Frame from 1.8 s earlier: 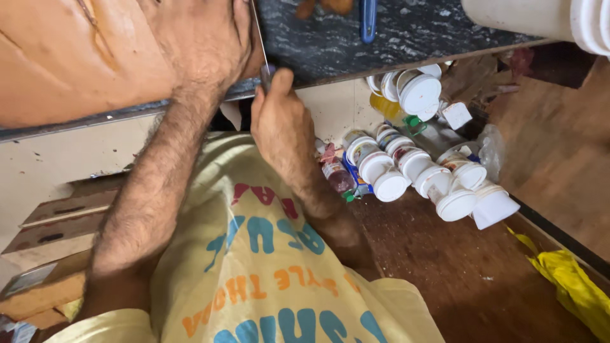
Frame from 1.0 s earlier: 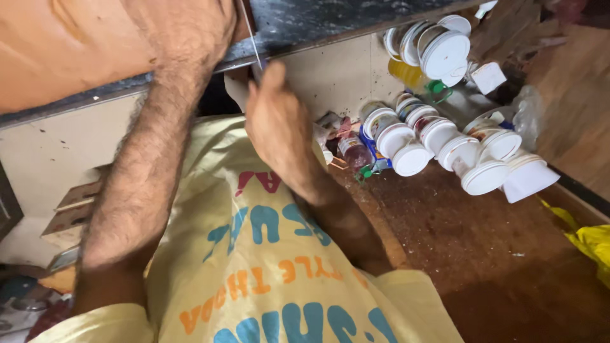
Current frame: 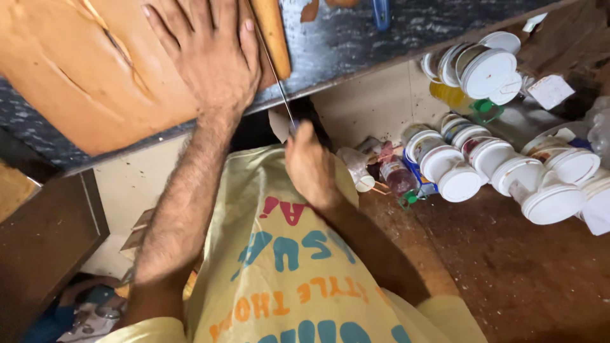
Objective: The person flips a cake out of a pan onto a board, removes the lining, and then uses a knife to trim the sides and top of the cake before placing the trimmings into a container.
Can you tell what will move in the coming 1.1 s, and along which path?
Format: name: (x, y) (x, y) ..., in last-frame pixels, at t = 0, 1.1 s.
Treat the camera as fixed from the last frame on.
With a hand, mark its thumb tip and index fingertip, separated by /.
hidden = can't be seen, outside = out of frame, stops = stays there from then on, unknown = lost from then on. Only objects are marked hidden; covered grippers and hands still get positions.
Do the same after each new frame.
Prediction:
square sponge cake: (114, 52) (130, 13)
cake crust strip: (272, 33) outside
left hand: (246, 20)/outside (170, 119)/(111, 142)
right hand: (287, 137)/(302, 131) outside

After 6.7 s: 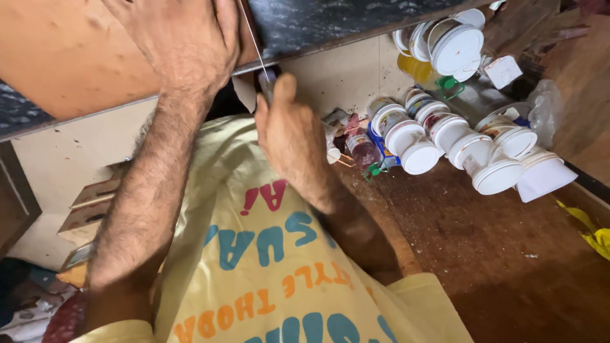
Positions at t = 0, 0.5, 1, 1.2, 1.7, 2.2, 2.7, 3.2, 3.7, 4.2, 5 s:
square sponge cake: (95, 33) (95, 33) (95, 33) (95, 33) (95, 33) (95, 33) outside outside outside outside outside
long knife with dark handle: (254, 40) (270, 50) (271, 54) (272, 67) (316, 55) hidden hidden hidden hidden hidden hidden
cake crust strip: hidden hidden (257, 27) (257, 19) outside outside stops
left hand: outside/(199, 0) outside/(195, 15) (222, 5)/outside outside (228, 25)/outside (102, 90)/(8, 42) (22, 199)/outside (20, 171)/outside outside outside outside
right hand: (258, 94)/(276, 89) (265, 105)/(283, 104) (262, 107)/(281, 101) (272, 132)/(292, 125) (290, 100)/(305, 97) (280, 78)/(311, 43) (108, 80)/(136, 3) outside outside (128, 26)/outside (155, 63)/(158, 13)

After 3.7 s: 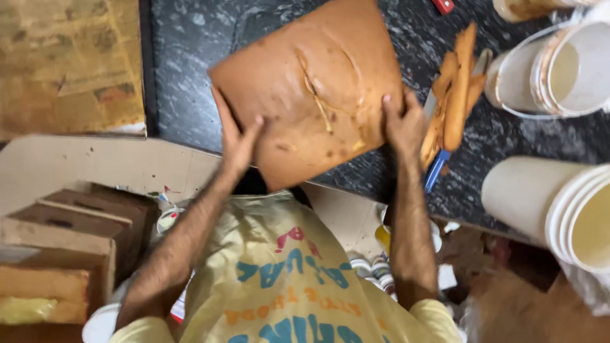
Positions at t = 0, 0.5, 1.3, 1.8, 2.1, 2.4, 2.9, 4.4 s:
square sponge cake: (310, 91) (330, 101) (322, 109) (337, 109) (356, 121) stops
long knife with dark handle: (429, 107) (429, 107) (429, 107) (446, 176) (437, 168) (444, 166) stops
blue-handled palette knife: (444, 155) (444, 155) (444, 155) (444, 155) (444, 155) (452, 162) (454, 161) (486, 156)
left hand: (261, 120)/(214, 88) (266, 112)/(236, 55) (301, 112)/(282, 57) (331, 147)/(326, 96) (361, 210)/(379, 156) (367, 196)/(403, 162) (371, 201)/(401, 163) unknown
right hand: (387, 96)/(400, 84) (408, 143)/(432, 127) (398, 159)/(425, 147) (404, 233)/(417, 212) (416, 222)/(426, 210) (472, 216)/(485, 205) (460, 192)/(474, 189) (424, 231)/(442, 211)

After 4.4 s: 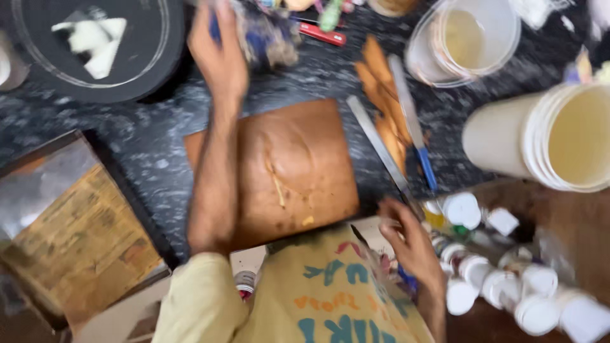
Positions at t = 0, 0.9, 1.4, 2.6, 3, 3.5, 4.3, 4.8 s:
long knife with dark handle: (383, 154) (383, 154) (383, 154) (366, 152) (376, 153) (391, 182) outside outside
blue frayed cloth: hidden (551, 261) (419, 237) (405, 179) (426, 189) (341, 144) (437, 231) (429, 233)
right hand: (383, 228)/(391, 201) (569, 231)/(548, 226) (422, 293)/(411, 265) (440, 235)/(447, 207) (451, 231)/(457, 208) (468, 254)/(468, 225) outside outside

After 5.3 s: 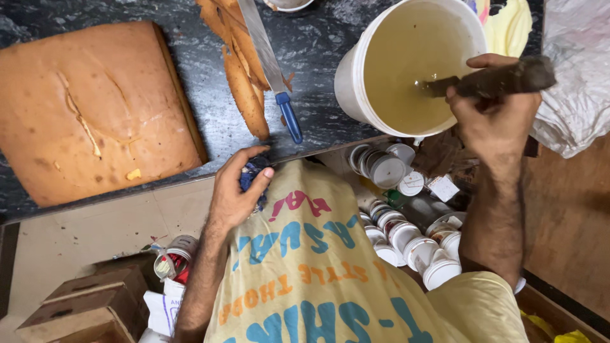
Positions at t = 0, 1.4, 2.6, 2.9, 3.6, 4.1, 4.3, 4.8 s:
long knife with dark handle: (472, 84) (464, 85) (460, 90) (475, 75) (465, 68) (467, 85) (461, 60) (474, 78)
right hand: (457, 89)/(476, 68) (449, 87)/(462, 77) (443, 90)/(455, 81) (454, 75)/(467, 67) (443, 69)/(462, 60) (438, 87)/(446, 84) (437, 63)/(452, 52) (445, 84)/(455, 74)

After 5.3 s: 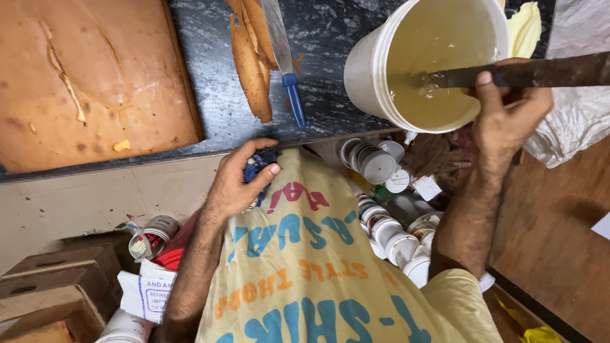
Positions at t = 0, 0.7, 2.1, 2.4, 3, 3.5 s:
right hand: (488, 74)/(505, 68) (488, 68)/(504, 63) (480, 73)/(491, 68) (477, 73)/(488, 66) (479, 79)/(488, 74) (478, 73)/(491, 66)

